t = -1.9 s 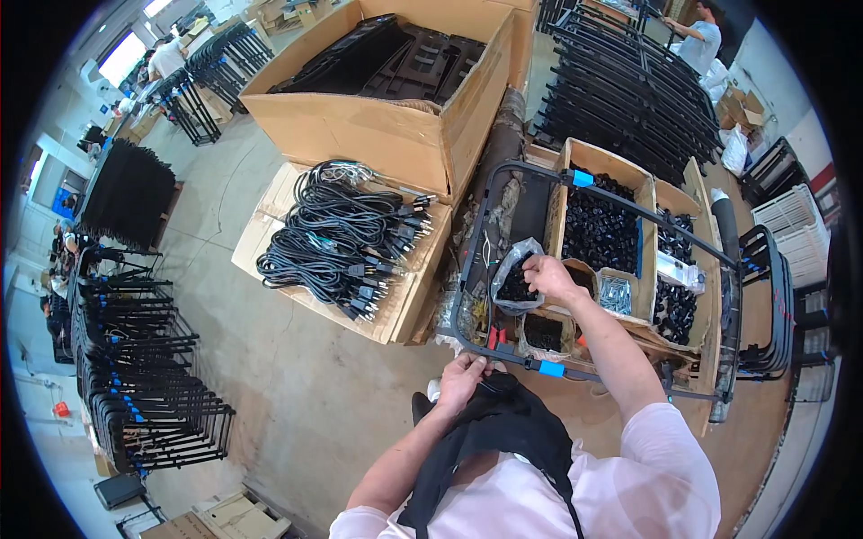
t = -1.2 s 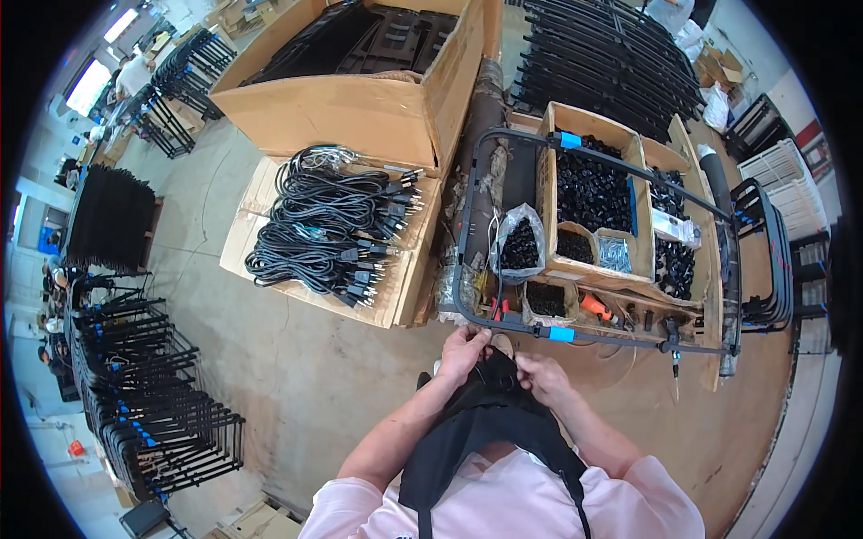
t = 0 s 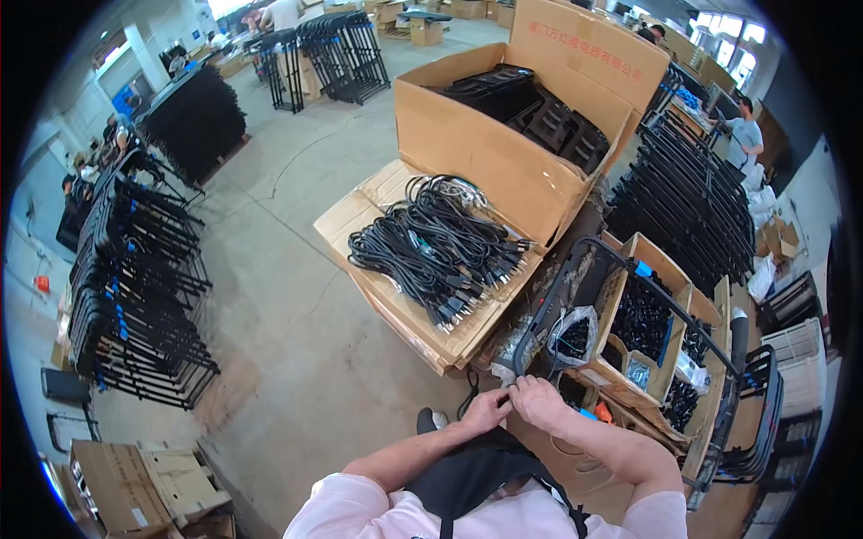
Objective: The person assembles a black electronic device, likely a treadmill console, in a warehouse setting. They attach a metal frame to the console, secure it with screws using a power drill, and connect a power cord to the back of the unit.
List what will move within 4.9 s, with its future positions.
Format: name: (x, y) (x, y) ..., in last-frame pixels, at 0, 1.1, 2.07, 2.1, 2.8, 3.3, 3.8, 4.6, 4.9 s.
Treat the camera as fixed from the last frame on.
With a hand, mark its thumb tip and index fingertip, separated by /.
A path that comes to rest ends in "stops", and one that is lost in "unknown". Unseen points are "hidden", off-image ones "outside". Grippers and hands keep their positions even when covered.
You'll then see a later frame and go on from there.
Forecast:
red-handled pliers: (531, 382) (531, 382) (518, 410) (517, 411) (517, 432) (525, 436) (524, 432) (516, 420) (514, 422)
black power cord: (504, 396) (510, 398) (503, 409) (506, 408) (510, 408) (511, 405) (528, 399) (514, 405) (519, 402)
small black cord clip: (510, 391) (513, 399) (500, 411) (503, 409) (506, 406) (506, 401) hidden hidden hidden
left hand: (514, 404)/(513, 398) (510, 402)/(511, 410) (500, 411)/(501, 417) (502, 411)/(503, 417) (504, 409)/(504, 415) (505, 406)/(508, 409) (539, 372)/(528, 361) (549, 368)/(535, 365) (550, 367)/(536, 364)
right hand: (519, 400)/(520, 394) (522, 403)/(524, 398) (518, 402)/(522, 405) (513, 413)/(518, 414) (508, 456)/(528, 430) (509, 457)/(534, 425) (506, 445)/(532, 419) (491, 433)/(526, 410) (494, 436)/(514, 413)

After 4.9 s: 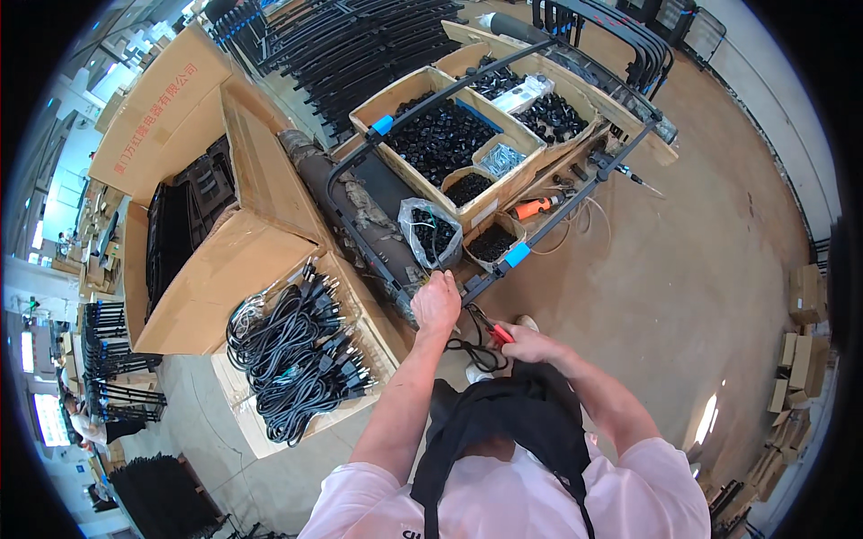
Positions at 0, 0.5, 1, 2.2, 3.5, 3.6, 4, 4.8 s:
red-handled pliers: (496, 330) (501, 292) (465, 290) stops
black vented plastic cover: hidden hidden hidden hidden (400, 41) (389, 100) (401, 228) (389, 256)
left hand: (449, 273)/(442, 286) (452, 274)/(445, 289) (410, 259)/(398, 255) (252, 217)/(250, 219) (369, 97)/(397, 101) (403, 164)/(421, 162) (399, 299)/(391, 294) (402, 308)/(380, 303)
right hand: (507, 350)/(489, 319) (505, 307)/(508, 297) (485, 316)/(488, 314) (552, 270)/(549, 259) (400, 61)/(364, 79) (394, 94)/(370, 107) (411, 216)/(407, 209) (483, 208)/(477, 213)

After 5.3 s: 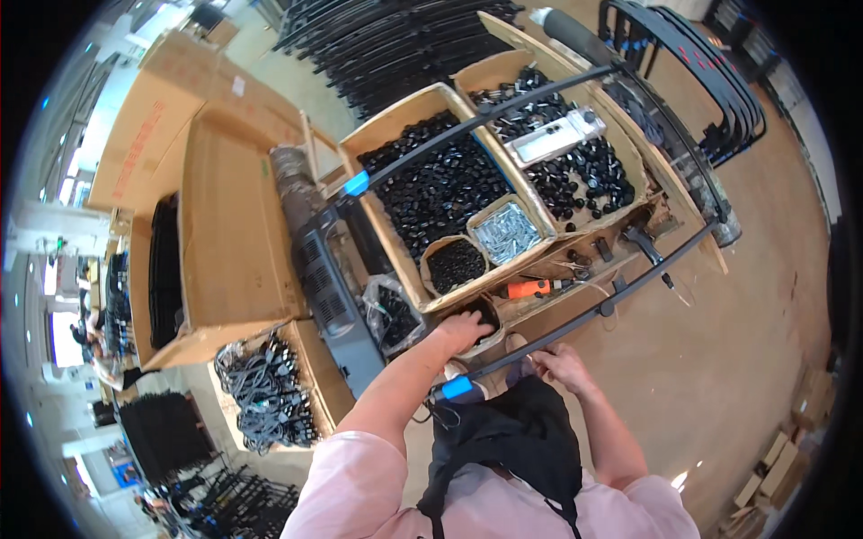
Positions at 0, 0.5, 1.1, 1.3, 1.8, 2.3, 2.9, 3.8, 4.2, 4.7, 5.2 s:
black vented plastic cover: (337, 313) (337, 313) (337, 313) (337, 313) (337, 313) (337, 313) (337, 313) (348, 319) stops
orange pneumatic screwdriver: (529, 288) (535, 289) (578, 303) (586, 339) (595, 389) (504, 359) (427, 347) (304, 321) stops
handful of black screws: hidden hidden (480, 331) (482, 327) (457, 329) (447, 353) (407, 353) hidden hidden hidden (369, 364)
left hand: (470, 339)/(486, 330) (464, 344)/(473, 337) (490, 315)/(488, 326) (493, 309)/(489, 324) (456, 299)/(463, 315) (427, 329)/(443, 334) (388, 327)/(401, 329) (334, 342)/(335, 334) (350, 337)/(341, 329) (350, 339)/(343, 330) (355, 353)/(361, 347)
right hand: (536, 352)/(535, 360) (510, 287)/(511, 291) (563, 303)/(561, 292) (564, 339)/(567, 326) (570, 394)/(585, 352) (488, 369)/(486, 325) (419, 358)/(414, 313) (304, 337)/(296, 305) (302, 335)/(295, 303) (304, 334)/(296, 306) (307, 336)/(301, 317)

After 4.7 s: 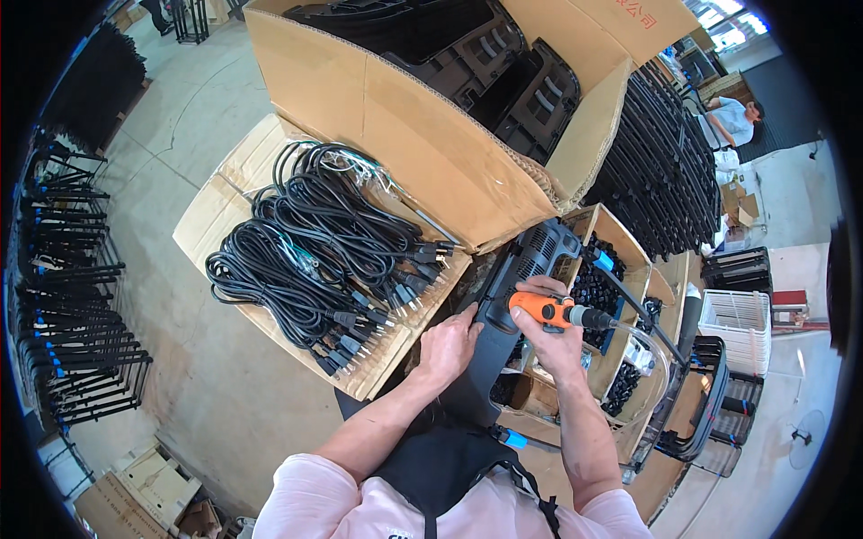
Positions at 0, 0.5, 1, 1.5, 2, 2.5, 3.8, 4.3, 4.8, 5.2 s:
orange pneumatic screwdriver: (542, 309) (534, 308) (574, 348) (602, 423) (592, 445) (581, 465) (536, 462) (526, 462) (533, 462) (540, 471)
handful of black screws: hidden (478, 365) (493, 383) (516, 408) (499, 429) (489, 439) (456, 454) stops
left hand: (480, 327)/(472, 307) (474, 343)/(488, 347) (492, 364)/(508, 365) (524, 390)/(533, 391) (505, 411)/(513, 415) (494, 415)/(506, 422) (466, 436)/(470, 440) (467, 435)/(476, 435) (470, 439)/(479, 441) (468, 434)/(477, 431)
right hand: (516, 313)/(532, 283) (509, 313)/(518, 291) (547, 351)/(566, 317) (586, 426)/(607, 398) (576, 450)/(595, 423) (562, 467)/(584, 442) (513, 462)/(529, 442) (505, 462)/(513, 446) (509, 464)/(520, 441) (517, 472)/(533, 450)

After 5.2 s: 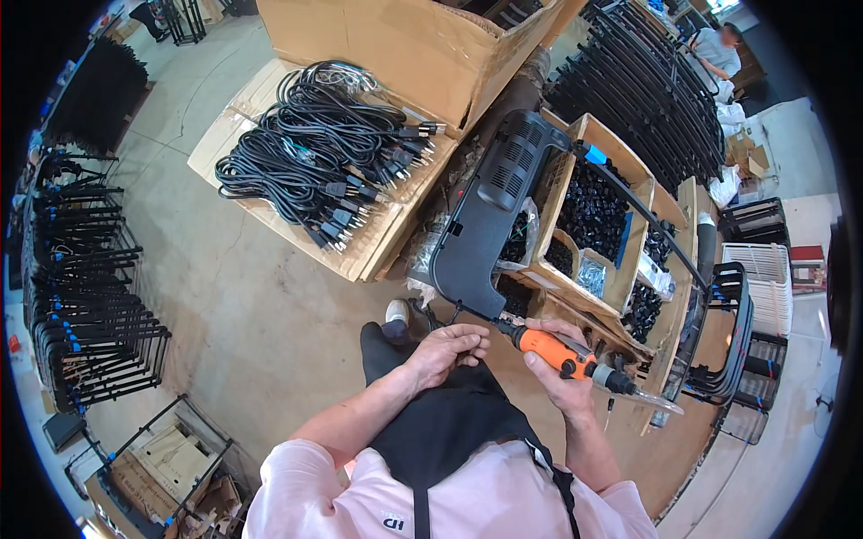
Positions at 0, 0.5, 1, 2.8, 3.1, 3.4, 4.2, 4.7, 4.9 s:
orange pneumatic screwdriver: (556, 354) (551, 355) (540, 354) (524, 298) (500, 261) (488, 262) (550, 265) (623, 230) (637, 211)
handful of black screws: (468, 354) (462, 342) (466, 338) (451, 298) (455, 300) (450, 308) (474, 267) (545, 232) (561, 218)
left hand: (474, 335)/(486, 333) (466, 314)/(475, 323) (468, 312)/(480, 320) (451, 266)/(462, 275) (449, 279)/(464, 283) (449, 282)/(468, 295) (469, 231)/(489, 242) (540, 203)/(554, 210) (559, 190)/(572, 197)
right hand: (529, 358)/(543, 326) (522, 361)/(539, 329) (513, 361)/(527, 330) (490, 304)/(503, 266) (472, 267)/(481, 233) (460, 266)/(467, 243) (517, 273)/(537, 234) (598, 236)/(613, 205) (614, 216)/(626, 188)

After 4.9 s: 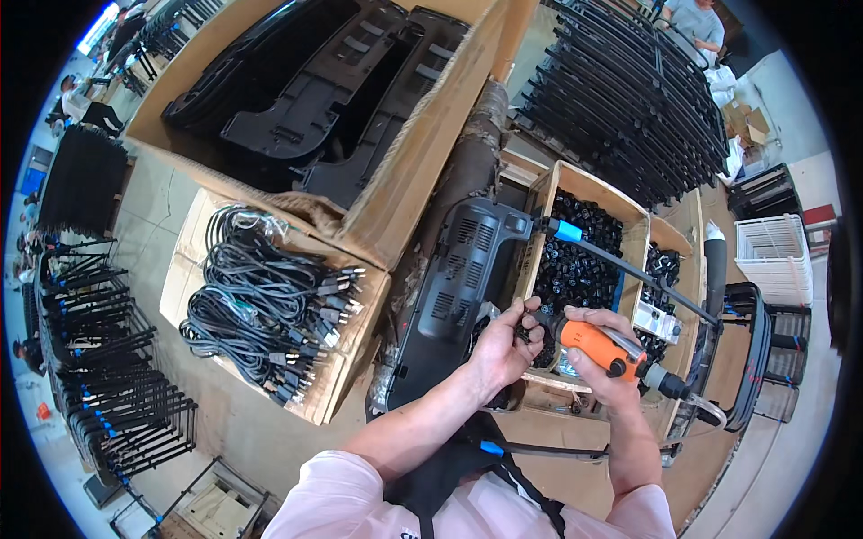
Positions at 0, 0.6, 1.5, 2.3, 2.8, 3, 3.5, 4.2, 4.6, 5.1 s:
orange pneumatic screwdriver: (600, 348) (611, 221) (572, 204) (577, 200) (540, 180) (534, 178) (553, 191) (557, 226) (537, 232) (489, 202)
handful of black screws: (522, 331) (548, 316) (532, 296) (521, 244) (519, 280) (513, 276) (495, 272) (481, 263) (485, 268) (500, 307)
left hand: (519, 297)/(535, 302) (543, 291)/(556, 291) (536, 270)/(544, 275) (505, 220)/(522, 221) (516, 248)/(531, 248) (510, 244)/(520, 247) (481, 237)/(500, 252) (465, 231)/(488, 236) (466, 233)/(487, 239) (485, 282)/(503, 285)
right hand: (570, 355)/(588, 318) (586, 225)/(596, 193) (551, 217)/(553, 192) (549, 210)/(555, 177) (514, 196)/(519, 171) (511, 195)/(515, 175) (528, 202)/(534, 168) (529, 240)/(533, 196) (508, 247)/(512, 203) (465, 219)/(469, 184)

